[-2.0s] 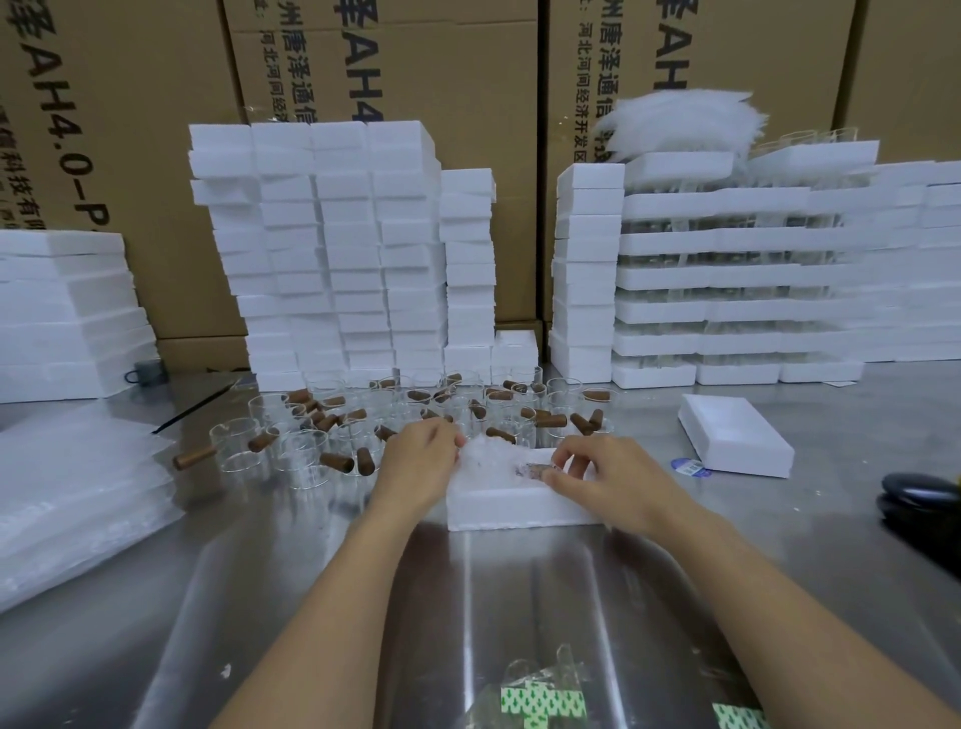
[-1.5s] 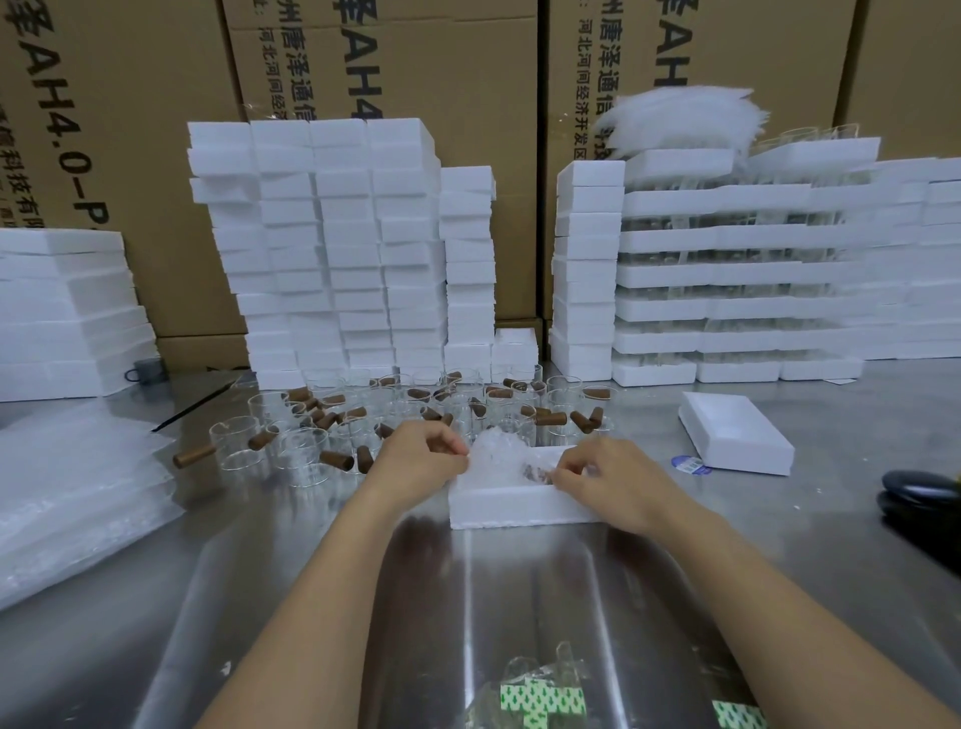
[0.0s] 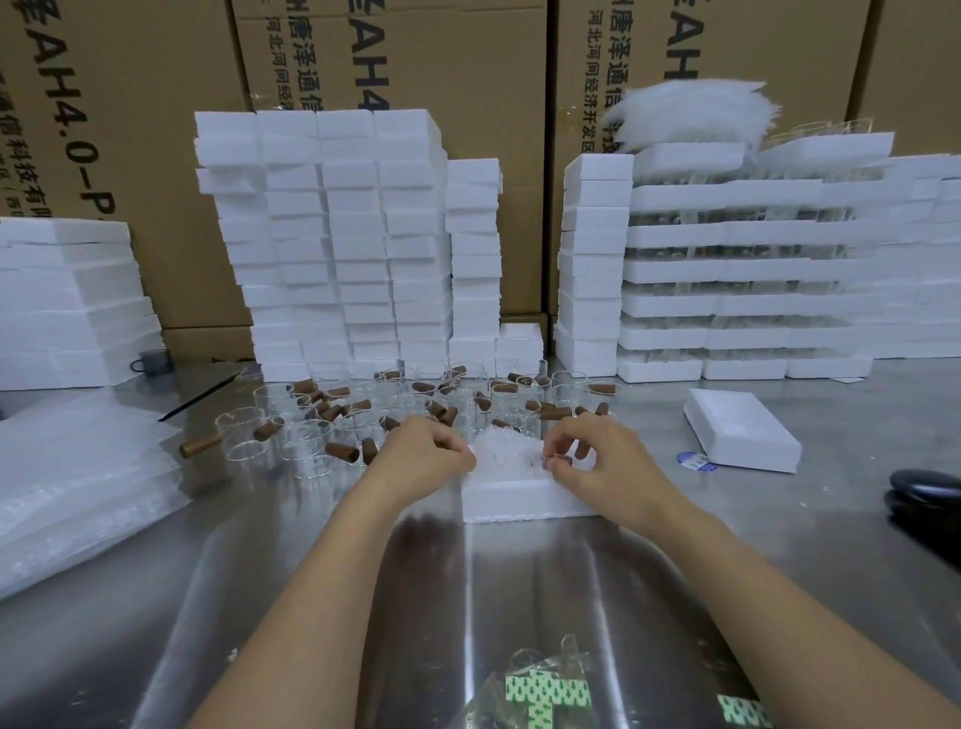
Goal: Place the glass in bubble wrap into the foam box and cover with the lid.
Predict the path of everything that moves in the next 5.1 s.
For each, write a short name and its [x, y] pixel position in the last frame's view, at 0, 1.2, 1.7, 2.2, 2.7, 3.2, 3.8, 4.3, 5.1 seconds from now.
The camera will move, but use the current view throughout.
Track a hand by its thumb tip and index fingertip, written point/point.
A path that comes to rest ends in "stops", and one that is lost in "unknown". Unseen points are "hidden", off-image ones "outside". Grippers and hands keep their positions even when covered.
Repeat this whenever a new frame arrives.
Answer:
white foam box base: [529, 495] [529, 495] [529, 495] [529, 495] [529, 495] [529, 495] [537, 493] [545, 493] [532, 438]
white foam lid: [742, 430] [744, 392] [572, 364] [531, 415] [541, 438] [540, 445] [541, 442] [549, 440] [525, 395]
left hand: [466, 461]/[469, 467] [522, 448]/[489, 414] [488, 377]/[466, 355] [471, 396]/[464, 385] [478, 414]/[480, 431] [482, 417]/[477, 433] [485, 416]/[479, 444] [496, 408]/[484, 414] [480, 397]/[488, 405]
right hand: [551, 462]/[548, 463] [696, 398]/[703, 377] [649, 343]/[646, 328] [597, 380]/[587, 383] [600, 402]/[593, 409] [595, 417]/[591, 433] [597, 416]/[593, 425] [603, 419]/[597, 430] [593, 379]/[581, 349]

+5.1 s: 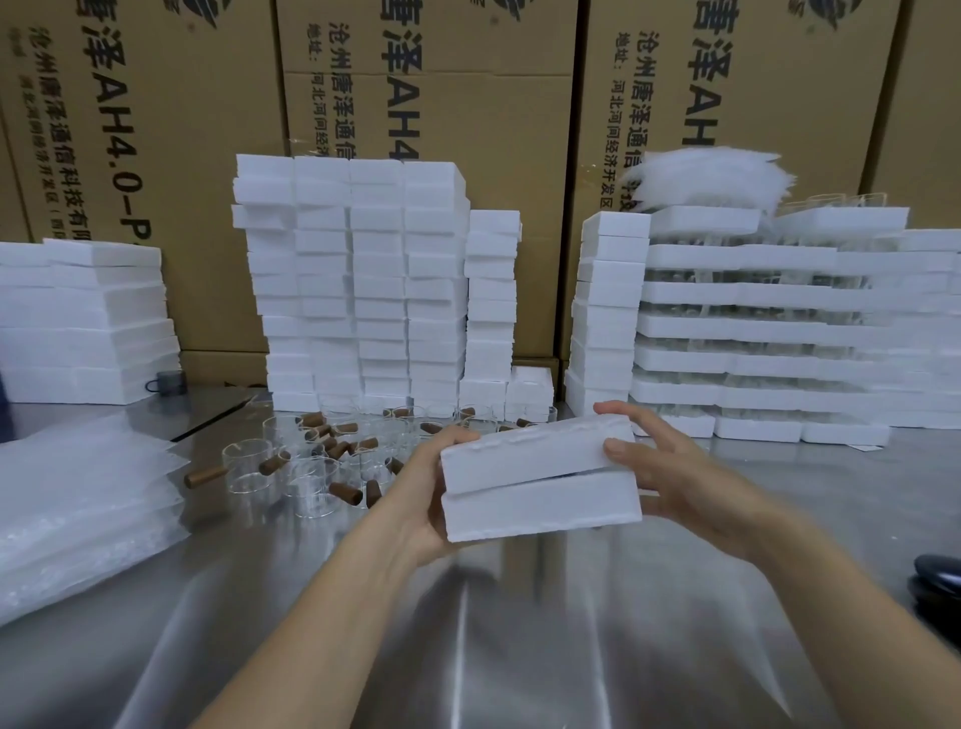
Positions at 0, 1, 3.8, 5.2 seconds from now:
white foam box base: [544, 508] [566, 417] [626, 201] [626, 201]
white foam lid: [536, 452] [564, 387] [627, 177] [627, 177]
left hand: [490, 450]/[496, 457] [534, 371]/[539, 380] unknown
right hand: [606, 443]/[594, 408] [625, 415]/[620, 343] [550, 250]/[552, 238] [517, 396]/[551, 376]

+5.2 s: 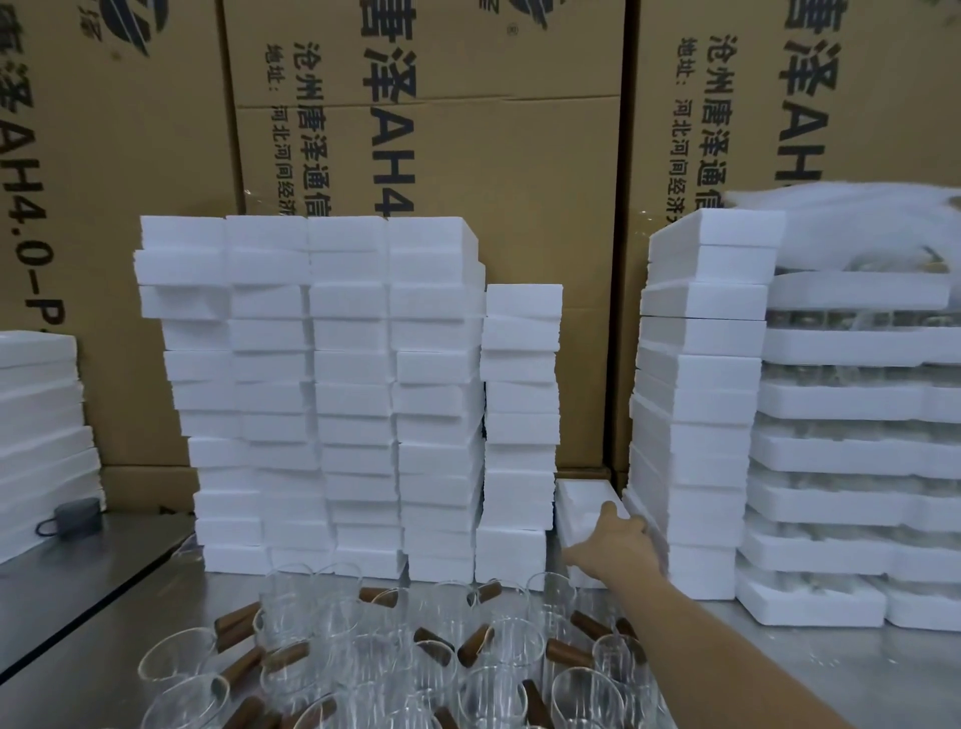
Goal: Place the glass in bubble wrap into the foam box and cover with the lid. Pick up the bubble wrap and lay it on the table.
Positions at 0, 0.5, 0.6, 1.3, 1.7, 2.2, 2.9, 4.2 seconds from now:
two-piece white foam box: [589, 520] [614, 471] [628, 481] outside outside stops
right hand: [563, 551]/[609, 510] [574, 512]/[629, 467] [582, 522]/[642, 471] outside outside outside outside outside

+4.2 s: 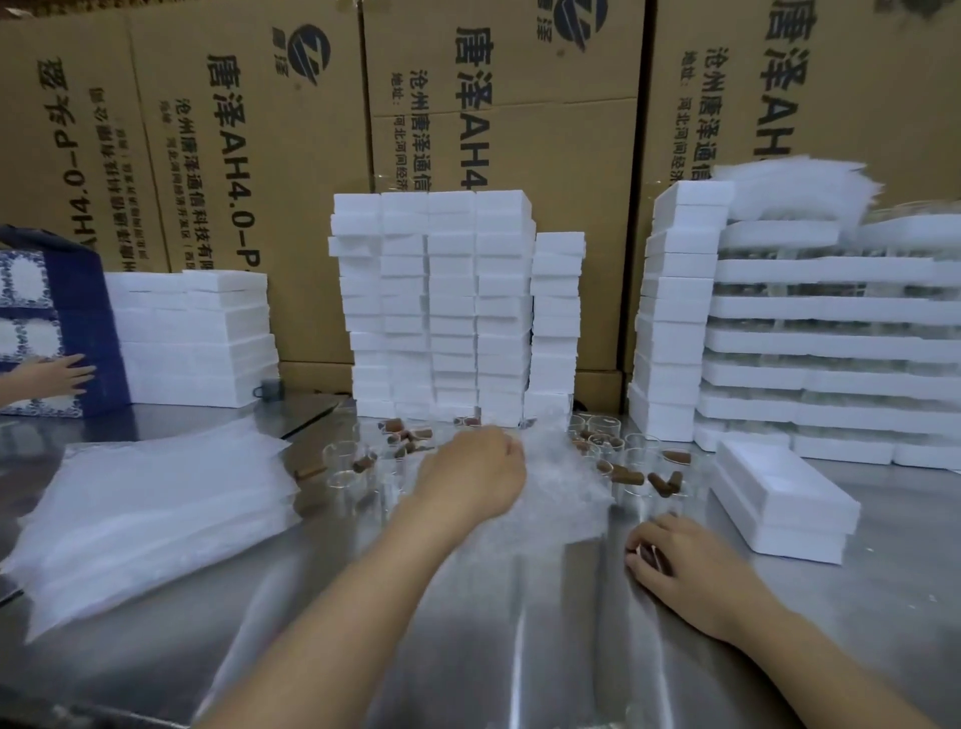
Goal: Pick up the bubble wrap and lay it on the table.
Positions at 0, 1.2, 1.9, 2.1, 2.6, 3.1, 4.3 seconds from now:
bubble wrap sheet: [533, 493] [602, 617] stops
glass cup with wooden handle: hidden [464, 482] [612, 437] [609, 437] [612, 445] [599, 445] [606, 449]
left hand: [504, 438]/[497, 474] [464, 471]/[483, 494] [600, 482]/[619, 487] [601, 487]/[617, 488] [593, 457]/[589, 449] [582, 456]/[591, 467] [611, 471]/[583, 437]
right hand: [627, 555]/[633, 556] [679, 540]/[675, 541] [589, 464]/[581, 494] [599, 464]/[587, 489] [608, 472]/[598, 504] [594, 478]/[592, 490] [638, 467]/[614, 483]

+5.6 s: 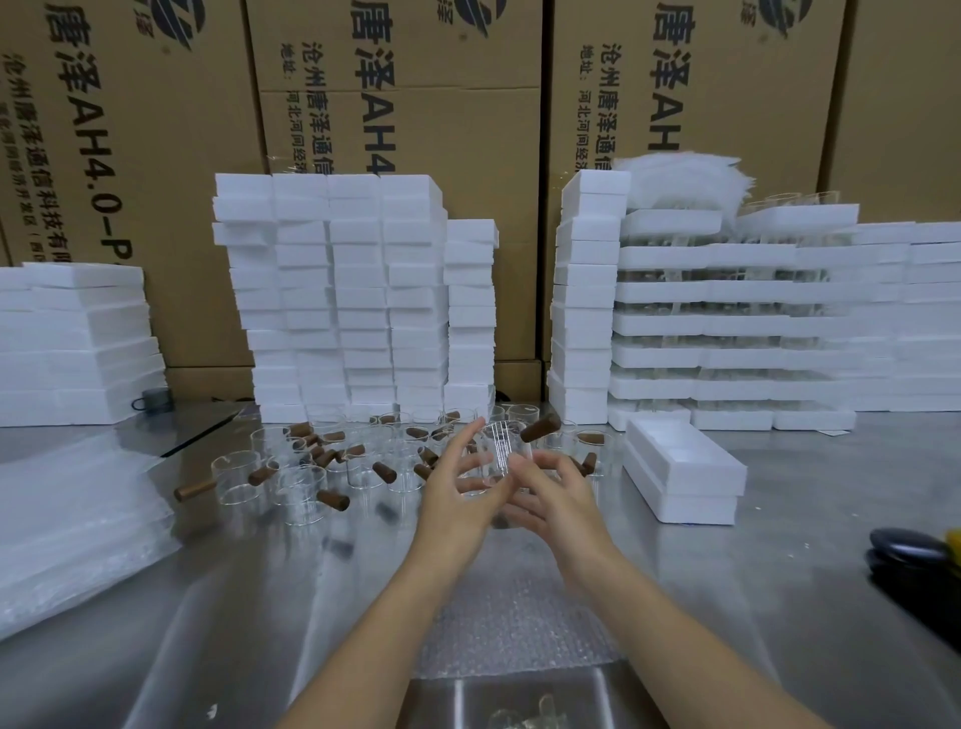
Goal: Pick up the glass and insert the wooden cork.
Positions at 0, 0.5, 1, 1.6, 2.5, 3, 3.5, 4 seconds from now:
bubble wrap sheet: [510, 610] [510, 610] [510, 610] [510, 610] [510, 610] [510, 610] [510, 610] [491, 579]
glass cup with wooden handle: [503, 446] [511, 454] [508, 459] [513, 461] [508, 459] [492, 469] [531, 449] [593, 431]
left hand: [520, 461]/[481, 410] [523, 470]/[495, 421] [519, 477]/[488, 432] [519, 492]/[497, 434] [511, 480]/[492, 427] [504, 494]/[491, 438] [527, 501]/[512, 425] [505, 520]/[505, 519]
right hand: [508, 457]/[518, 456] [512, 461]/[521, 456] [514, 463]/[524, 457] [510, 472]/[525, 454] [498, 477]/[525, 448] [519, 470]/[524, 437] [555, 469]/[548, 470] [592, 458]/[580, 468]

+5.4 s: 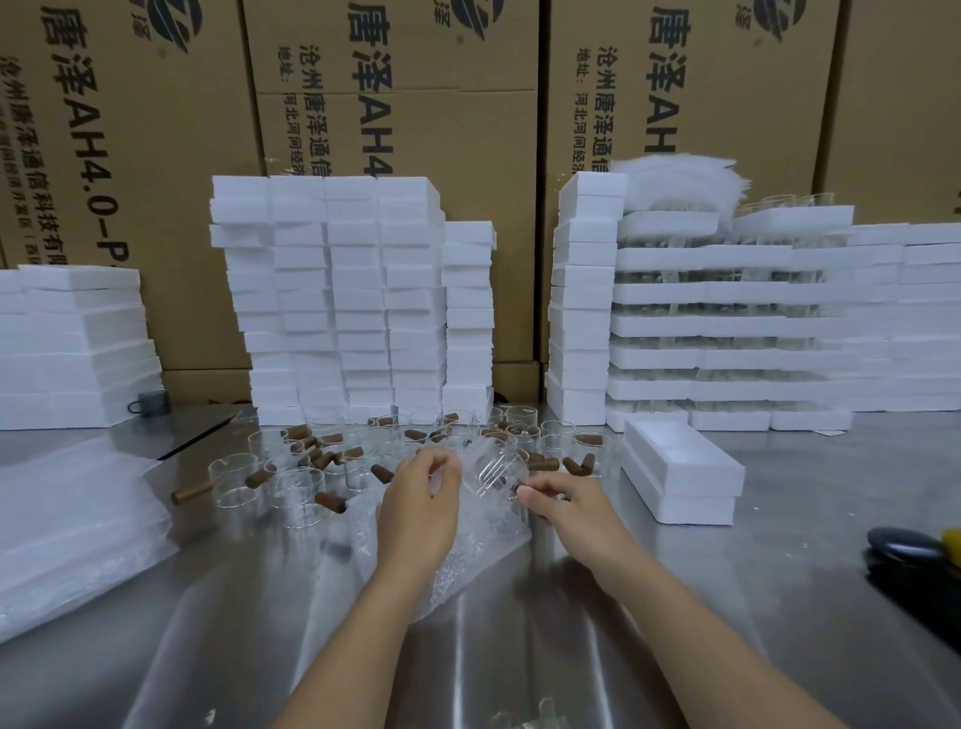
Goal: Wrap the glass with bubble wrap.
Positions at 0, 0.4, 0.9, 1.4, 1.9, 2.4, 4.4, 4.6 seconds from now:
bubble wrap sheet: [458, 537] [456, 535] [446, 540] [449, 522] [456, 501] [480, 455] [508, 480] [496, 465]
glass cup with wooden handle: [495, 467] [510, 465] [512, 469] [502, 463] [507, 488] [505, 450] [482, 475] [464, 470]
left hand: [452, 456]/[463, 464] [429, 457]/[450, 470] [417, 457]/[431, 487] [425, 444]/[436, 455] [510, 472]/[515, 470] [441, 440]/[409, 394] [486, 445]/[475, 430] [457, 434]/[441, 427]
right hand: [526, 489]/[519, 497] [537, 481]/[534, 481] [537, 483]/[536, 476] [524, 483]/[522, 476] [516, 508]/[514, 518] [508, 486]/[500, 486] [514, 484]/[506, 484] [597, 408]/[549, 432]

